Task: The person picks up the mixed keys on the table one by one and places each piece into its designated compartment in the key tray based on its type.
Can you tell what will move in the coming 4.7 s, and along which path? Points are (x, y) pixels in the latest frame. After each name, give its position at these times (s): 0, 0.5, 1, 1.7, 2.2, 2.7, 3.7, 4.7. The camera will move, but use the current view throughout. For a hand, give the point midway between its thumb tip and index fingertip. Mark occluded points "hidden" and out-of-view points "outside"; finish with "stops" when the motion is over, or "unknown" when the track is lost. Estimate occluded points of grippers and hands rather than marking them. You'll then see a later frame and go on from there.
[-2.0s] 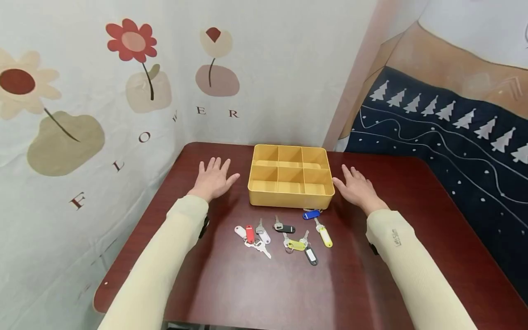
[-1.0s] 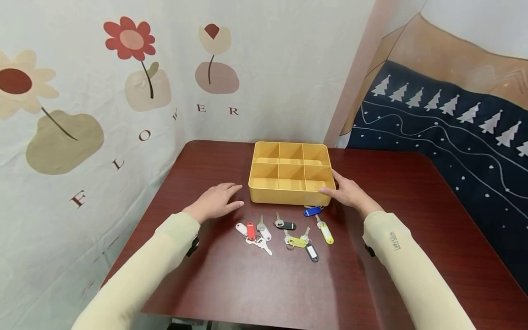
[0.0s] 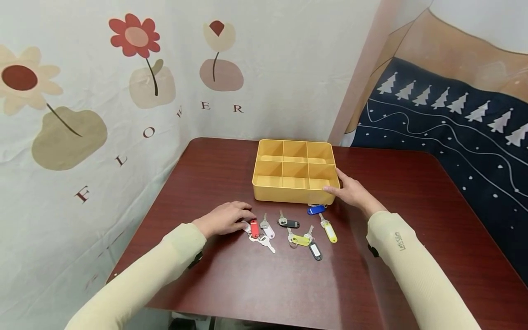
key with red tag: (255, 230) (256, 230) (254, 223) (255, 194) (267, 171) (270, 168) (269, 184) (269, 184)
left hand: (244, 223) (247, 228) (240, 217) (239, 189) (250, 166) (254, 163) (243, 223) (241, 240)

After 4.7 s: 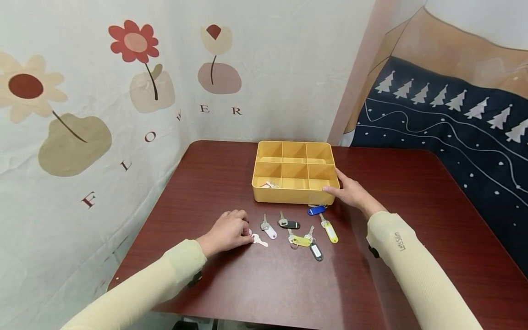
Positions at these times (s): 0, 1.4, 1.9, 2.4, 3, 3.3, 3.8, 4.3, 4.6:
key with white tag: (253, 237) (257, 154) (269, 147) hidden hidden hidden hidden hidden hidden
key with lavender tag: (269, 229) (269, 229) (269, 229) (269, 229) (269, 229) (269, 229) (269, 229) (266, 209) (265, 185)
left hand: (241, 241) (253, 154) (263, 144) (262, 144) (256, 196) (254, 219) (257, 229) (261, 206) (259, 180)

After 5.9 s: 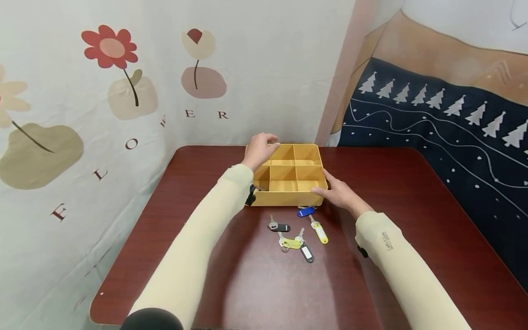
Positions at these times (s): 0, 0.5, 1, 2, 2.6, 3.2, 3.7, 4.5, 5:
key with black tag: (280, 226) (280, 226) (280, 227) (278, 182) (275, 186) stops
key with black white-label tag: (305, 249) (305, 249) (305, 249) (305, 249) (305, 249) (306, 249) (308, 238) (284, 189) (284, 189)
left hand: (273, 141) (270, 176) (262, 227) (274, 175) (280, 177) (298, 239) (299, 231) (268, 165) (243, 178)

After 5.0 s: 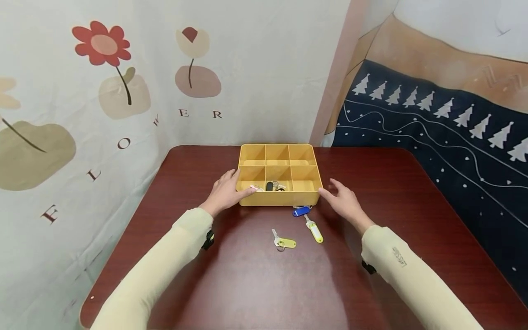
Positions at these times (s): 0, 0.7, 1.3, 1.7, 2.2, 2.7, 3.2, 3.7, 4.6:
key with blue tag: (301, 211) (302, 211) (308, 181) (312, 161) hidden hidden hidden hidden hidden
key with yellow tag: (314, 230) (314, 230) (314, 230) (314, 230) (314, 230) (314, 230) (313, 228) (319, 176) (301, 187)
right hand: (319, 185) (307, 210) (322, 193) (309, 152) (319, 152) (314, 210) (308, 220) (311, 171) (276, 245)

